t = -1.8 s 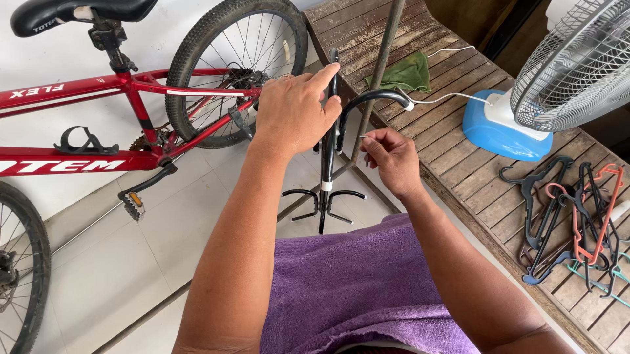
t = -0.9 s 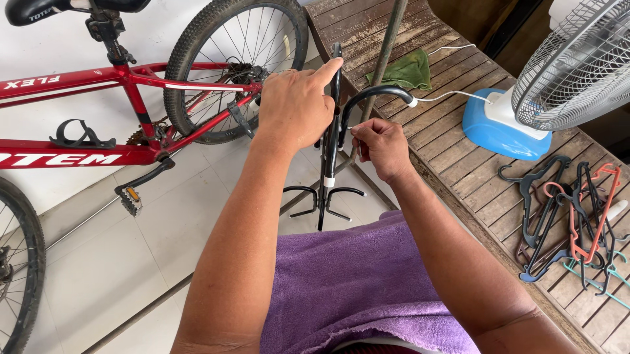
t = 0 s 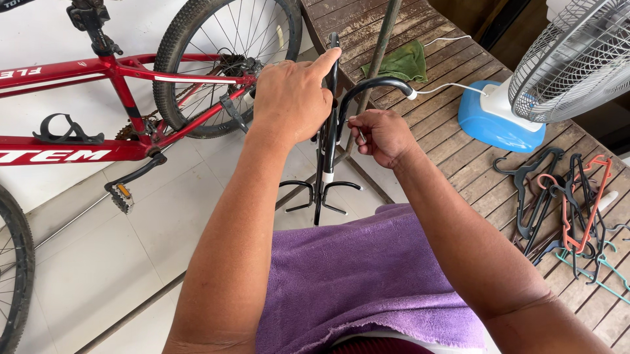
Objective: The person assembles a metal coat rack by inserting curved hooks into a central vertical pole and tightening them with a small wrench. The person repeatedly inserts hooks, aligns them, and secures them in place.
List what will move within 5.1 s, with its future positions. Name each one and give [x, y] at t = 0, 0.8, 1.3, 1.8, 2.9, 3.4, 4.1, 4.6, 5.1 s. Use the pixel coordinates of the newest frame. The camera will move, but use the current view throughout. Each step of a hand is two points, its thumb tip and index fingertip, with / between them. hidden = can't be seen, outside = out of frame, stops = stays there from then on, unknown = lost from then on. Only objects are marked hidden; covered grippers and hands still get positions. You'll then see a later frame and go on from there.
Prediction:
small silver hex wrench: [360, 134] [352, 136] [353, 134] [351, 134] [349, 127] [357, 107] [355, 127] [351, 111] [358, 110]
left hand: [318, 90]/[330, 49] [316, 88]/[329, 45] [317, 87]/[329, 43] [330, 120]/[324, 119] [344, 121]/[329, 123] [346, 110]/[337, 120] [335, 92]/[338, 55] [330, 96]/[327, 36] [338, 93]/[324, 35]
right hand: [355, 119]/[354, 123] [351, 120]/[351, 127] [349, 119]/[352, 126] [353, 128]/[345, 127] [347, 128]/[351, 129] [359, 102]/[355, 92] [356, 142]/[357, 135] [363, 108]/[352, 114] [364, 115]/[357, 105]

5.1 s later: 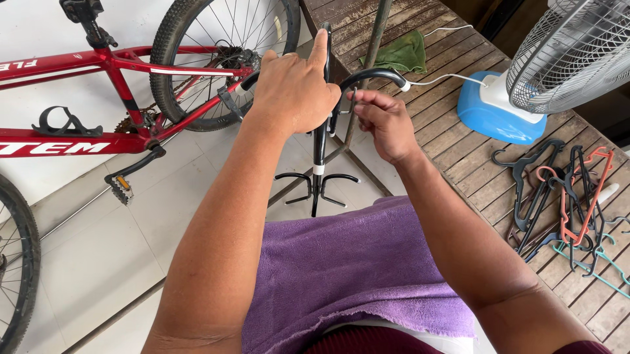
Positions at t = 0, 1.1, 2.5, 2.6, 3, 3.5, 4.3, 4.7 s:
small silver hex wrench: [351, 103] [346, 112] [348, 115] [346, 114] [351, 107] [349, 119] [344, 103] [353, 102]
right hand: [358, 108]/[351, 98] [359, 109]/[347, 109] [344, 126]/[341, 125] [350, 115]/[343, 106] [358, 91]/[354, 91] [353, 124]/[355, 111] [349, 104]/[343, 108] [345, 110]/[356, 105]

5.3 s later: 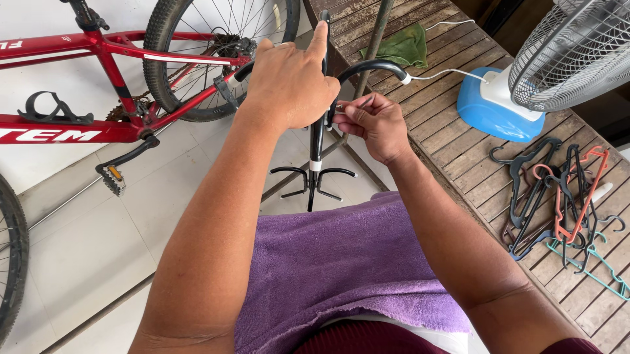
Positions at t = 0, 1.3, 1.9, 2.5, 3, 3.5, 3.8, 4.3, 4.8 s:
black metal coat rack: [316, 142] [316, 141] [328, 124] [331, 112] [332, 120] [322, 126] [326, 121] [325, 131] [320, 138]
small silver hex wrench: [350, 108] [367, 106] [449, 145] [437, 154] [438, 146] [405, 138] [437, 143] [352, 100] [343, 98]
thin metal bolt: [339, 110] [345, 102] [438, 143] hidden hidden hidden hidden hidden hidden
left hand: [320, 84]/[312, 26] [322, 83]/[313, 25] [318, 75]/[305, 24] [299, 83]/[300, 28] [308, 80]/[304, 21] [314, 74]/[303, 12] [311, 77]/[314, 17] [322, 80]/[321, 22] [326, 80]/[318, 10]
right hand: [353, 106]/[353, 105] [342, 104]/[341, 103] [440, 141]/[441, 141] [436, 150]/[437, 147] [442, 147]/[436, 144] [406, 146]/[407, 143] [435, 139]/[430, 141] [348, 112]/[349, 115] [338, 107]/[343, 112]

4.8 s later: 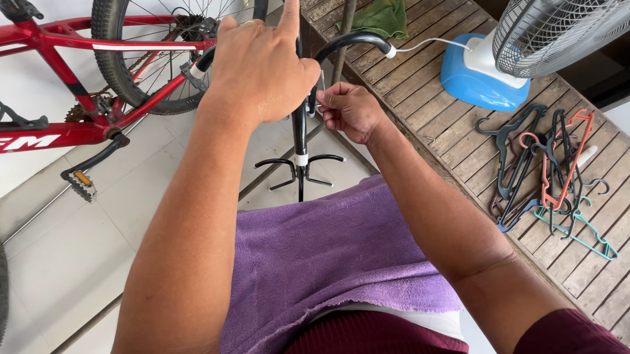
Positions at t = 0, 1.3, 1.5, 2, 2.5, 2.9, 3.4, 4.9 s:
black metal coat rack: [299, 130] [300, 127] [299, 127] [301, 125] [300, 127] [299, 132] [300, 132] [295, 143]
small silver hex wrench: [323, 83] [322, 89] [319, 104] [321, 112] [324, 115] [319, 109] [323, 109] [337, 78]
left hand: [300, 65]/outside [325, 68]/[294, 66] [322, 65]/[293, 63] [328, 65]/[293, 59] [326, 65]/[294, 75] [323, 67]/[294, 79] [322, 73]/[296, 85] [323, 72]/[307, 54]
right hand: [319, 93]/[324, 98] [318, 97]/[322, 103] [322, 103]/[325, 89] [321, 105]/[331, 101] [321, 129]/[321, 125] [321, 101]/[320, 98] [336, 100]/[334, 96] [337, 86]/[328, 96]

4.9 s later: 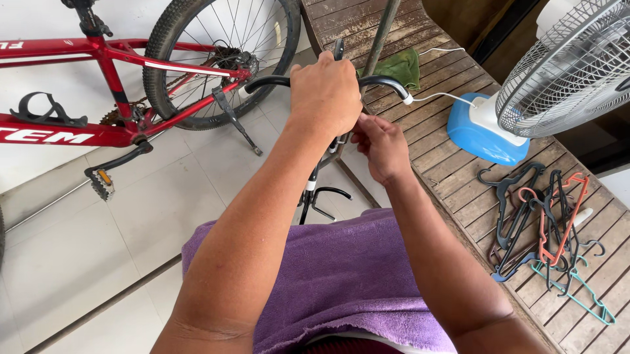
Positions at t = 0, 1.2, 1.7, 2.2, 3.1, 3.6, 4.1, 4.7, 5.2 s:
black metal coat rack: [320, 162] [320, 147] stops
small silver hex wrench: [362, 111] [346, 139] [341, 140] [343, 139] [350, 125] [350, 146] [343, 154] [338, 147] [339, 144]
left hand: [354, 105]/[342, 89] [344, 92]/[333, 82] [340, 88]/[330, 82] stops
right hand: [362, 118]/[352, 125] [347, 136]/[351, 128] [342, 142]/[344, 149] [363, 124]/[354, 125] [344, 128]/[343, 131] [347, 147]/[342, 137] [341, 142]/[342, 140] [337, 140]/[338, 149] [341, 140]/[335, 148]

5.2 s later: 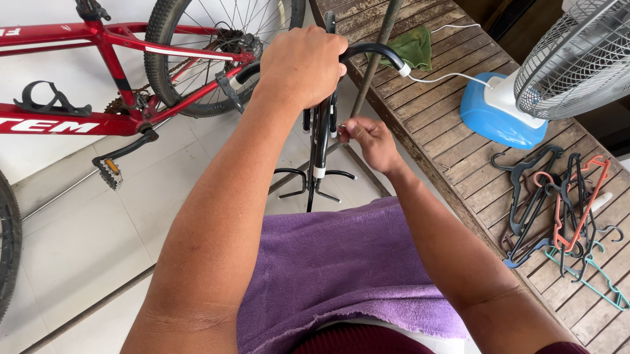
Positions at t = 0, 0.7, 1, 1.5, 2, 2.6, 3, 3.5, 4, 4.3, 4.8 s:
black metal coat rack: [320, 136] [320, 136] [320, 135] [313, 135] [316, 132] [315, 128] [315, 121] [320, 129] stops
curved black hook with white tips: [362, 48] [362, 48] [362, 48] [359, 56] [363, 56] [424, 57] [440, 116] [444, 128] stops
small silver hex wrench: [343, 128] [352, 129] [356, 129] [375, 151] hidden hidden hidden hidden [384, 183] [398, 181] [428, 166]
thin metal bolt: [340, 126] [339, 125] [339, 124] hidden hidden hidden hidden hidden [367, 182] [380, 184] [413, 176]
left hand: [340, 68]/[330, 61] [341, 69]/[333, 60] [342, 68]/[331, 61] [345, 80]/[332, 65] [344, 80]/[330, 75] [349, 56]/[315, 62] [342, 72]/[305, 74] [350, 34]/outside [356, 169]/[352, 160] [256, 185]/[266, 186] [270, 196]/[278, 197]
right hand: [344, 124]/[338, 132] [338, 132]/[342, 127] [337, 130]/[340, 125] [360, 123]/[362, 139] [409, 68]/[411, 55] [444, 86]/[444, 95] [447, 138]/[447, 149] [462, 144]/[453, 141] [393, 172]/[388, 167] [402, 182]/[396, 171] [434, 165]/[427, 157]

